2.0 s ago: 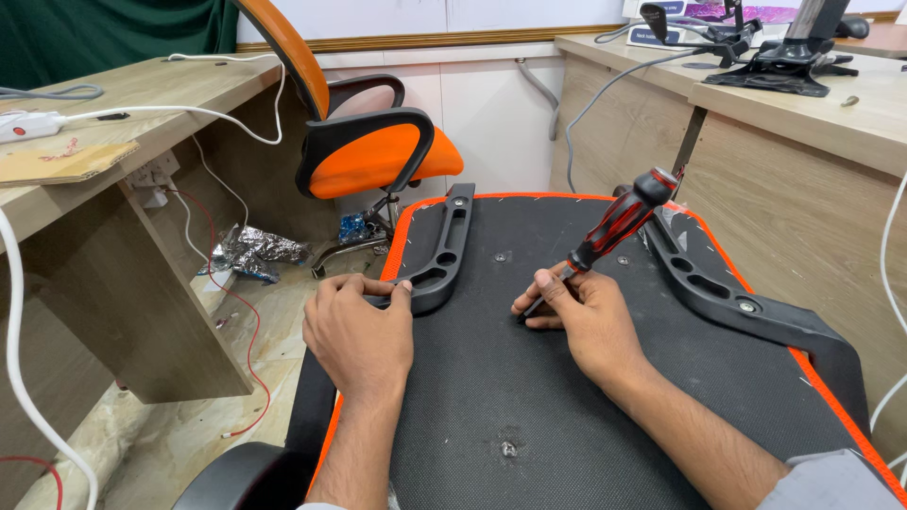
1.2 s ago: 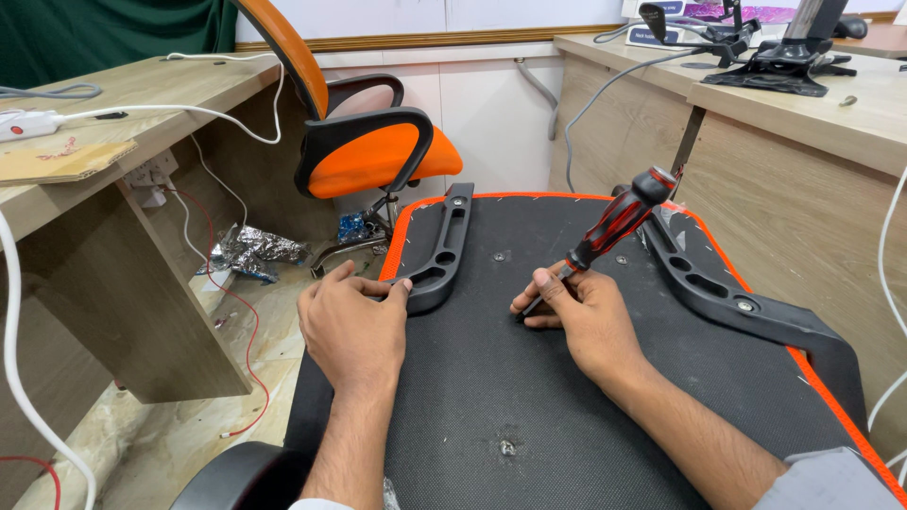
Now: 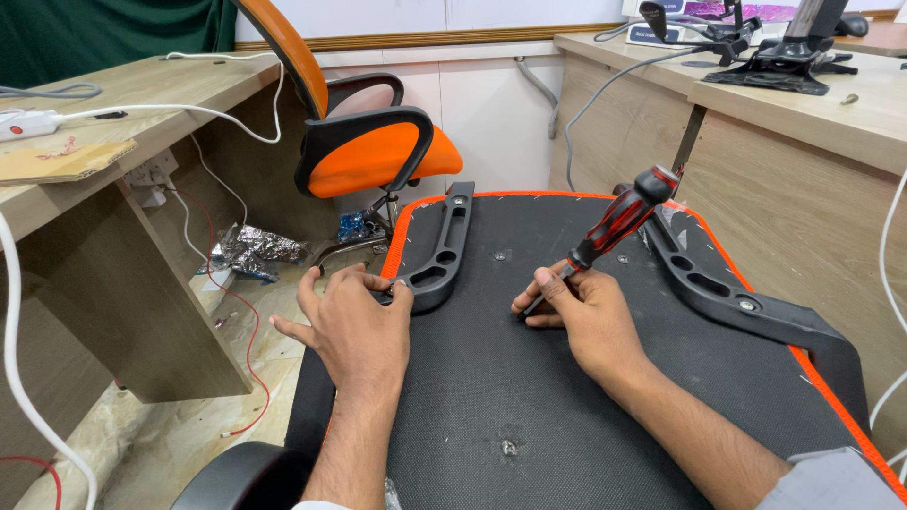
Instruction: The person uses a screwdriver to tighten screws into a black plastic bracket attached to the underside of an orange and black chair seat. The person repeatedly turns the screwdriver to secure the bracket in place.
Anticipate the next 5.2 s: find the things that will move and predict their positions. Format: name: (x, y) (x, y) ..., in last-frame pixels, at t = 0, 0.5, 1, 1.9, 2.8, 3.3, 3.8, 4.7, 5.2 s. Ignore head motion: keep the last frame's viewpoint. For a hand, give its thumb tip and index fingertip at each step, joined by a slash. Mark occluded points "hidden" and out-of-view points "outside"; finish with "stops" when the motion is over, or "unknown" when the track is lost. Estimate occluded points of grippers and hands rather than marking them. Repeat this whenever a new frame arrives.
red and black screwdriver: (598, 242) (599, 243) (600, 241) (597, 246) (453, 197) (450, 187) (408, 187) (410, 184) (402, 182)
left hand: (397, 292)/(385, 302) (394, 292)/(383, 301) (395, 293)/(394, 293) (410, 311)/(401, 276) (396, 295)/(392, 286) stops
right hand: (542, 267)/(530, 294) (542, 268)/(530, 295) (544, 268)/(533, 298) (543, 294)/(535, 289) (417, 249)/(415, 245) (419, 250)/(416, 248) (401, 257)/(405, 249) (394, 254)/(407, 247) (393, 251)/(408, 244)

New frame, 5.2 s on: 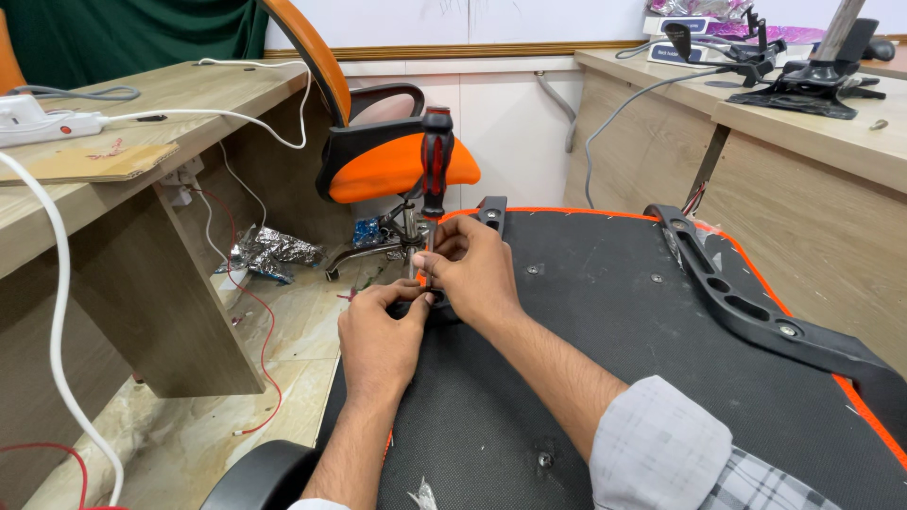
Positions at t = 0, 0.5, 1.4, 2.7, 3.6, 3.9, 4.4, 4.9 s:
red and black screwdriver: (434, 191) (439, 193) (431, 193) (422, 192) (423, 192) (437, 191) (431, 192) (399, 197)
right hand: (422, 257)/(436, 252) (424, 260)/(434, 251) (424, 246)/(413, 237) (420, 262)/(436, 250) (420, 261)/(433, 251) (424, 251)/(417, 242) (426, 257)/(426, 248) (414, 263)/(420, 253)

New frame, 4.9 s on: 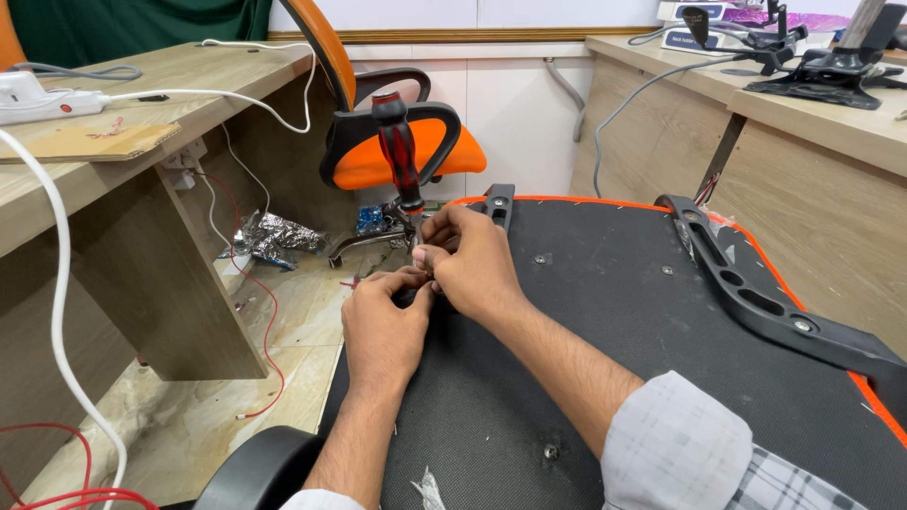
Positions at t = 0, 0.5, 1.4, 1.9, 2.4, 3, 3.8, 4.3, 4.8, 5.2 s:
red and black screwdriver: (407, 183) (374, 226) (532, 224) (546, 232) stops
left hand: (430, 287)/(424, 280) (433, 284)/(425, 277) (445, 284)/(436, 292) (442, 281)/(433, 288) (440, 280)/(428, 284) (434, 285)/(436, 279) (425, 307)/(440, 279) (421, 304)/(431, 288) stops
right hand: (421, 251)/(427, 242) (436, 254)/(431, 249) (490, 254)/(483, 248) (503, 265)/(491, 260) stops

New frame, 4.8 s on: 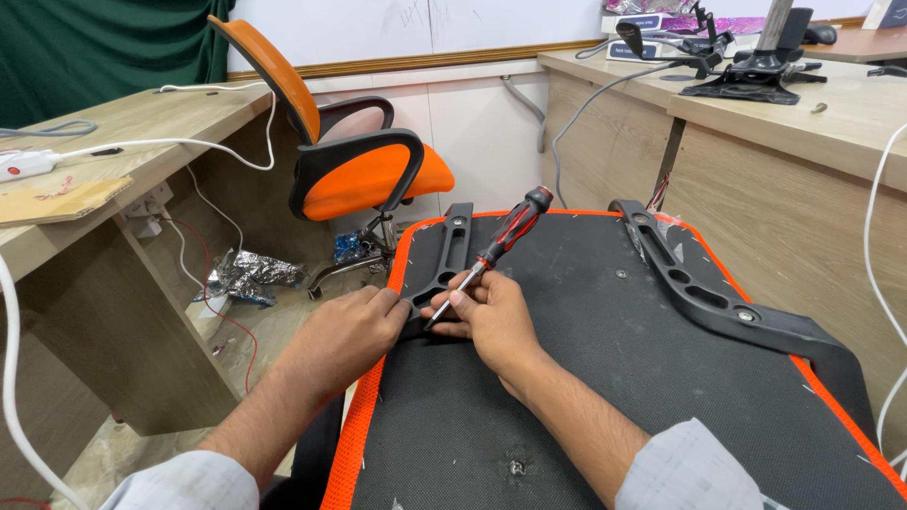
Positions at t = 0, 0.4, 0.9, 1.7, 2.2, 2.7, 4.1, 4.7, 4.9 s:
left hand: (384, 327)/(395, 309) (382, 326)/(385, 320) (396, 313)/(396, 309) (390, 309)/(401, 295) (399, 306)/(400, 304) (406, 308)/(389, 307) (402, 313)/(393, 310) stops

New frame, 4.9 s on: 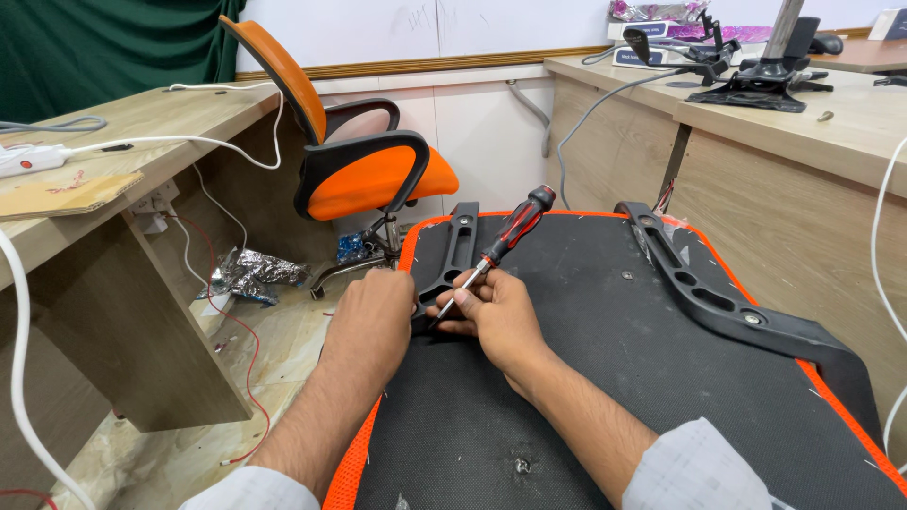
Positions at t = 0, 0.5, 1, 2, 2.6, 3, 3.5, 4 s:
left hand: (400, 307)/(401, 308) (398, 317)/(413, 284) (397, 314)/(406, 302) (388, 325)/(423, 269) (404, 320)/(434, 274) (399, 319)/(424, 279) (389, 317)/(411, 284) (396, 306)/(408, 287)

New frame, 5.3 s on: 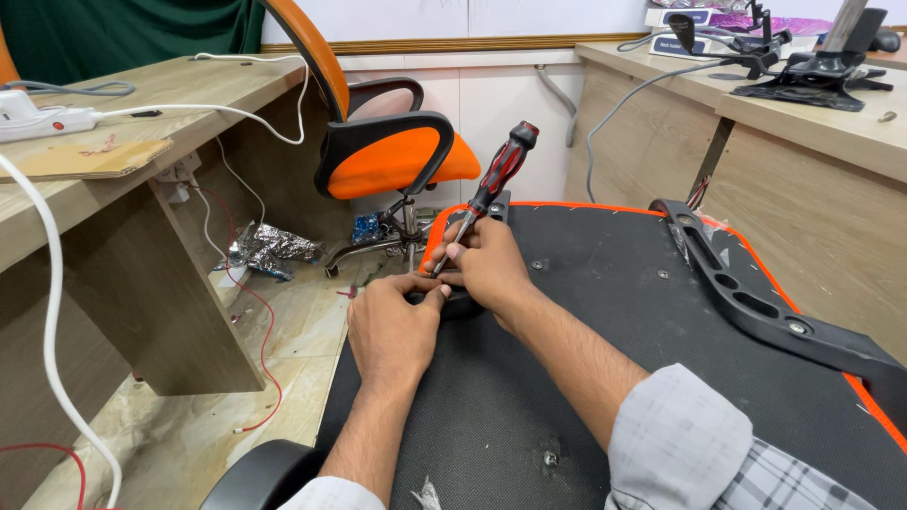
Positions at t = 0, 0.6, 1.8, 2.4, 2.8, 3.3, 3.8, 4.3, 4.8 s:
red and black screwdriver: (480, 201) (481, 195) (472, 196) (483, 199) (459, 196) (462, 190) (463, 191) (445, 189) (445, 188)
right hand: (456, 243)/(447, 240) (459, 250)/(450, 248) (451, 255)/(448, 246) (454, 255)/(452, 246) (446, 257)/(451, 246) (437, 251)/(444, 235) (440, 247)/(443, 241) (430, 247)/(429, 241) (433, 245)/(423, 232)

